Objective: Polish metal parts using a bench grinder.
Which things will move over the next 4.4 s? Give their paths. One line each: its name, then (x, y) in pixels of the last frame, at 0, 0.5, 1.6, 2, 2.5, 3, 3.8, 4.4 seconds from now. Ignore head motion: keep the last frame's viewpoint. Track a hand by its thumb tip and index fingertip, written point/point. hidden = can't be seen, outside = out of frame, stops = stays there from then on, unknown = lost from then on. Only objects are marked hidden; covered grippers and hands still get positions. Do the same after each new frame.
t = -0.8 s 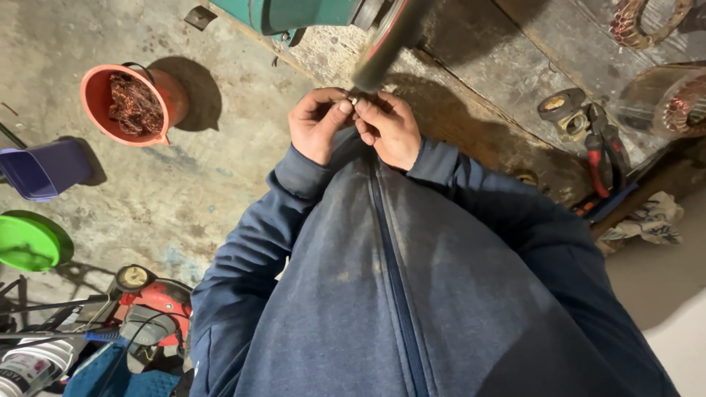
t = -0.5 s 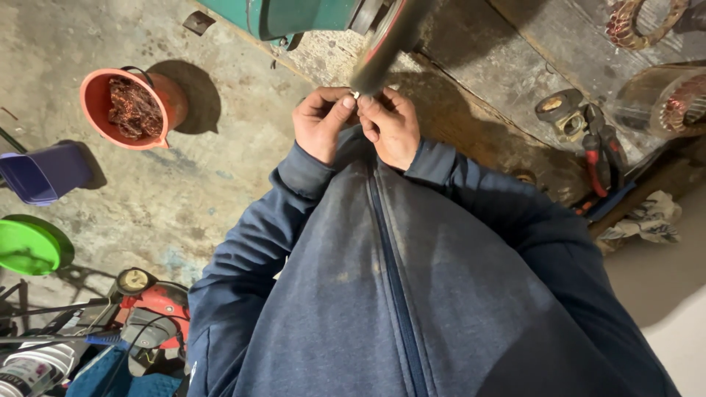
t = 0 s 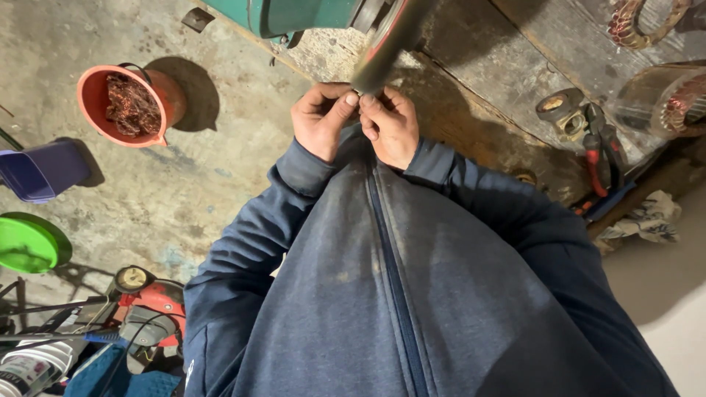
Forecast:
small shiny metal part: (359, 94) (352, 112) (356, 96) (358, 101) (359, 89) stops
left hand: (350, 99)/(350, 94) (344, 118)/(344, 106) (347, 100)/(347, 91) (350, 107)/(352, 99) (349, 89)/(359, 89) (350, 86)/(360, 89) (350, 97)/(360, 95) (352, 92)/(363, 93)
right hand: (368, 97)/(363, 100) (362, 114)/(356, 106) (365, 98)/(363, 99) (369, 106)/(360, 101) (366, 96)/(364, 92) (367, 92)/(368, 87) (366, 101)/(373, 102) (369, 95)/(375, 97)

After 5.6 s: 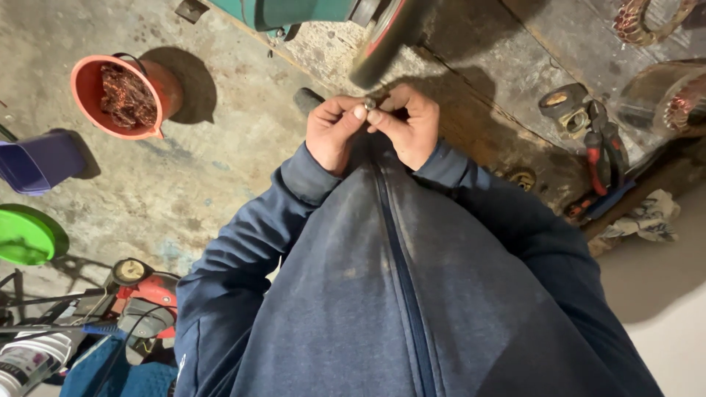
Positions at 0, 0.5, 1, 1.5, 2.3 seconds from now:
small shiny metal part: (368, 105) (366, 117) (360, 92) (362, 94) (362, 127)
left hand: (358, 111)/(367, 108) (357, 120)/(360, 110) (351, 100)/(352, 95) (353, 97)/(353, 96) (356, 134)/(352, 126)
right hand: (371, 112)/(383, 114) (370, 121)/(376, 115) (369, 96)/(364, 92) (372, 94)/(366, 93) (366, 129)/(366, 127)

